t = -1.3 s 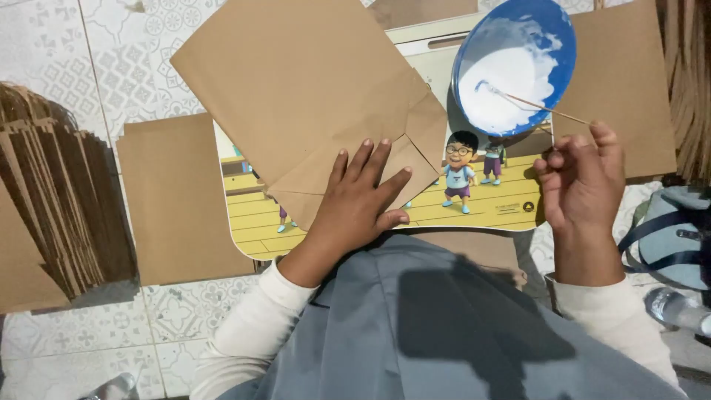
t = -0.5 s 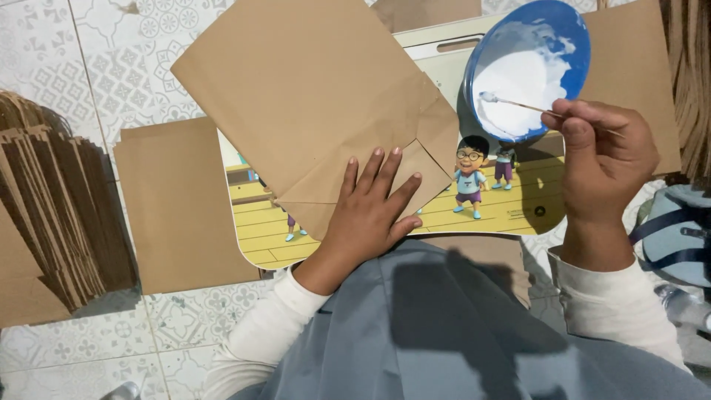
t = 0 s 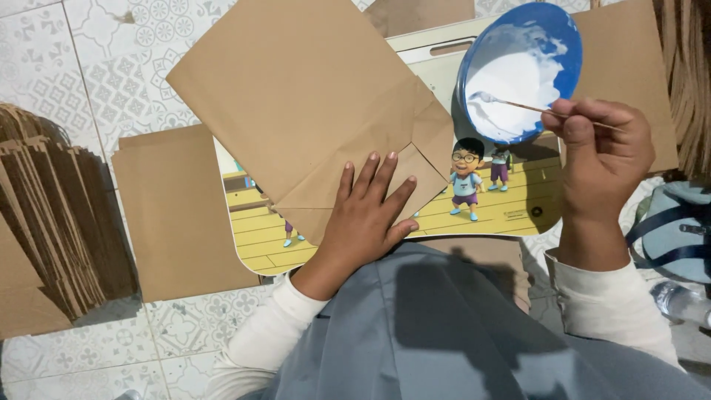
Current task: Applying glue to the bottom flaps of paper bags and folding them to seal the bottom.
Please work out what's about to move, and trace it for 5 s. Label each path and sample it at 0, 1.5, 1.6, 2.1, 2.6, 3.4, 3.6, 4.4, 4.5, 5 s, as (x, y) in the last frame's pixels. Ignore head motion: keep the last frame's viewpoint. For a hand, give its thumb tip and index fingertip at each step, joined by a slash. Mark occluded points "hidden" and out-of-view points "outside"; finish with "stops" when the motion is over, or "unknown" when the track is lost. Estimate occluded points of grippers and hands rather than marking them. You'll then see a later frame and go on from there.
thin wooden glue stick: (544, 111) (545, 122) (546, 123) (548, 126) (558, 123) (532, 126) (529, 133) (611, 77) (603, 68) (567, 69)
right hand: (574, 117)/(588, 107) (569, 119)/(579, 111) (571, 121)/(578, 111) (585, 119)/(586, 126) (609, 121)/(606, 126) (572, 123)/(572, 131) (557, 137)/(570, 141) (625, 86)/(648, 98) (611, 75)/(633, 87) (568, 83)/(580, 94)

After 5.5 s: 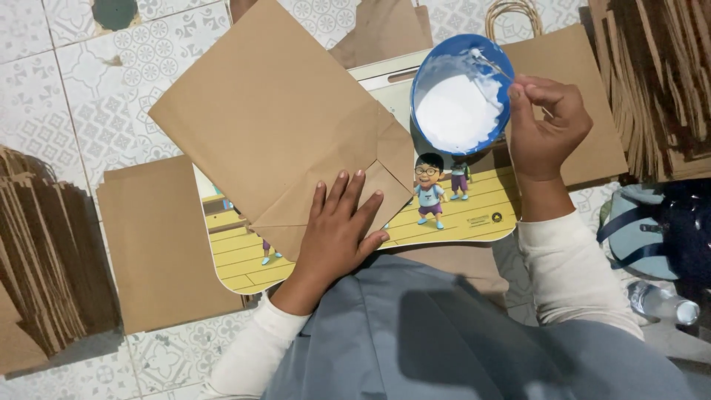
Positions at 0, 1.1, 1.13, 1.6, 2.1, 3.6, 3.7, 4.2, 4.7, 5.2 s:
thin wooden glue stick: (511, 80) (436, 173) (436, 173) (437, 171) (432, 174) (428, 161) (428, 162) (429, 161) (426, 168) (423, 179)
brown paper bag: (282, 133) (272, 154) stops
right hand: (512, 87)/(529, 95) (455, 175)/(473, 179) (453, 175)/(472, 180) (459, 175)/(481, 181) (443, 177)/(458, 184) (438, 164)/(451, 171) (438, 163)/(450, 172) (438, 162)/(451, 171) (436, 173)/(447, 179) (427, 179)/(438, 183)

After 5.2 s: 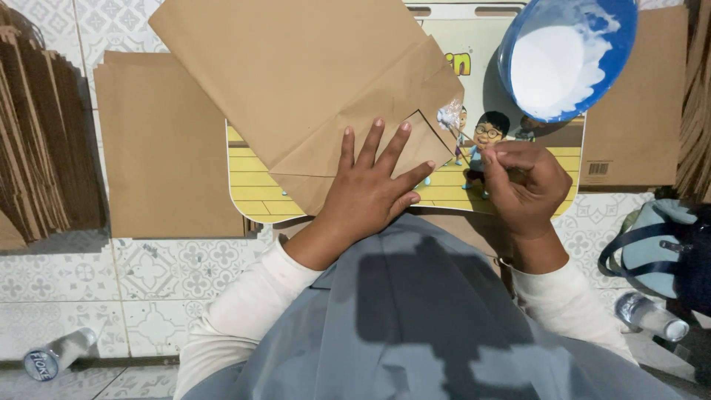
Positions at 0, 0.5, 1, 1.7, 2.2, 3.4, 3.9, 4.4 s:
thin wooden glue stick: (482, 148) (483, 147) (485, 147) (503, 135) (502, 133) (502, 142) (518, 147) (519, 145)
left hand: (422, 196)/(431, 163) (422, 198)/(432, 163) (422, 197)/(432, 163) (421, 195)/(430, 160) (422, 196)/(432, 161) (422, 196)/(432, 160) (423, 188)/(435, 150) (402, 196)/(411, 147)
right hand: (488, 149)/(499, 156) (489, 149)/(500, 156) (491, 151)/(503, 156) (512, 139)/(530, 152) (516, 137)/(533, 147) (513, 146)/(532, 158) (547, 143)/(576, 157) (550, 137)/(577, 149)

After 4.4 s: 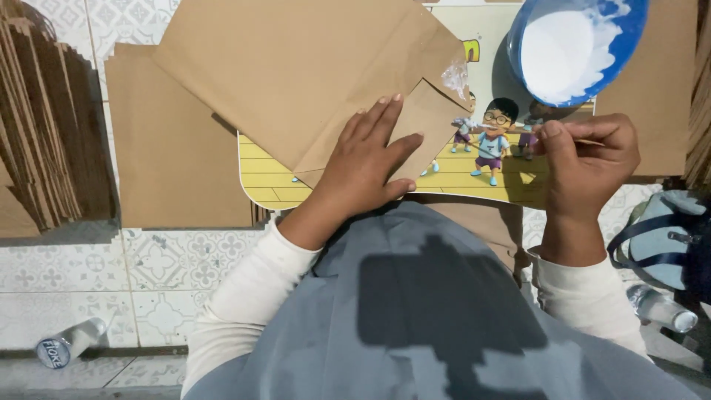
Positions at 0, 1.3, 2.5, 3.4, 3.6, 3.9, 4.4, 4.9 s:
thin wooden glue stick: (522, 132) (494, 143) (473, 169) (468, 178) (469, 181) (474, 173) (467, 178) (468, 181)
right hand: (553, 123)/(580, 134) (502, 139)/(518, 146) (478, 173)/(494, 180) (476, 180)/(485, 181) (474, 182)/(483, 182) (482, 173)/(490, 174) (475, 177)/(483, 177) (474, 182)/(484, 182)

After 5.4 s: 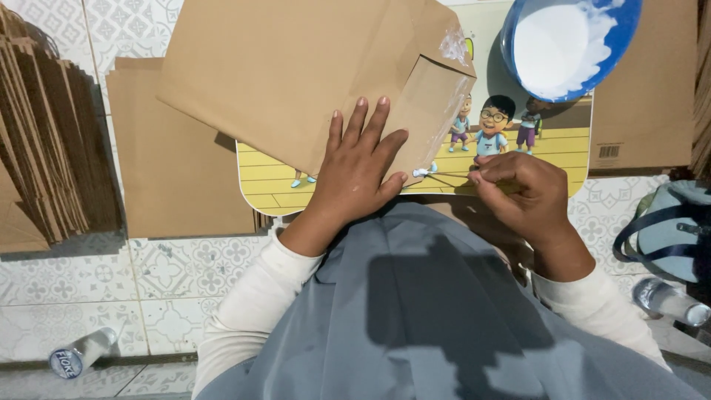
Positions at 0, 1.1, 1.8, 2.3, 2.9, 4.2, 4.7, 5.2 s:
thin wooden glue stick: (468, 177) (489, 158) (597, 94) (619, 94) (476, 168) (444, 160) (481, 161) (591, 94)
brown paper bag: (319, 67) (319, 66) (316, 65) (316, 67) (319, 71) (322, 65) (315, 70) (288, 90)
left hand: (403, 176)/(403, 134) (404, 175)/(401, 133) (403, 176)/(399, 135) (398, 177)/(398, 135) (371, 195)/(367, 157) (376, 187)/(385, 143) (385, 180)/(383, 138) (399, 171)/(387, 125)
right hand: (474, 175)/(484, 176) (509, 160)/(536, 164) (616, 93)/(632, 109) (661, 93)/(676, 104) (491, 160)/(512, 162) (454, 158)/(463, 162) (488, 165)/(503, 171) (605, 93)/(619, 108)

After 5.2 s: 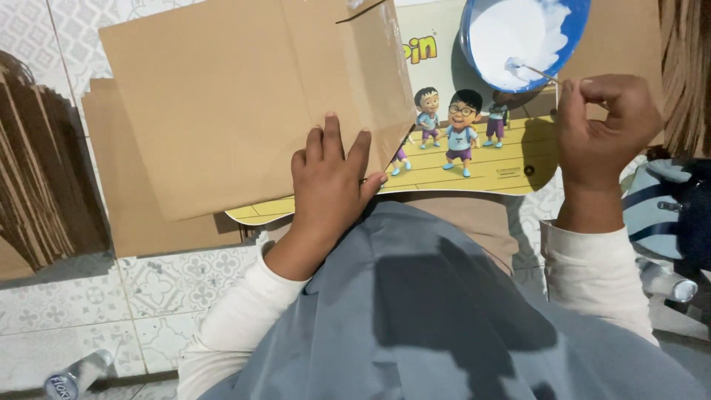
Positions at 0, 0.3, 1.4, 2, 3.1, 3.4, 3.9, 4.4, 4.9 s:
thin wooden glue stick: (558, 83) (569, 82) (450, 147) (425, 144) (454, 139) (457, 132) (435, 145) (449, 144) (462, 132)
right hand: (572, 82)/(586, 95) (585, 80)/(603, 89) (457, 143)/(471, 150) (435, 139)/(445, 144) (463, 140)/(474, 145) (470, 132)/(486, 140) (446, 140)/(456, 147) (456, 143)/(469, 149) (475, 129)/(491, 138)

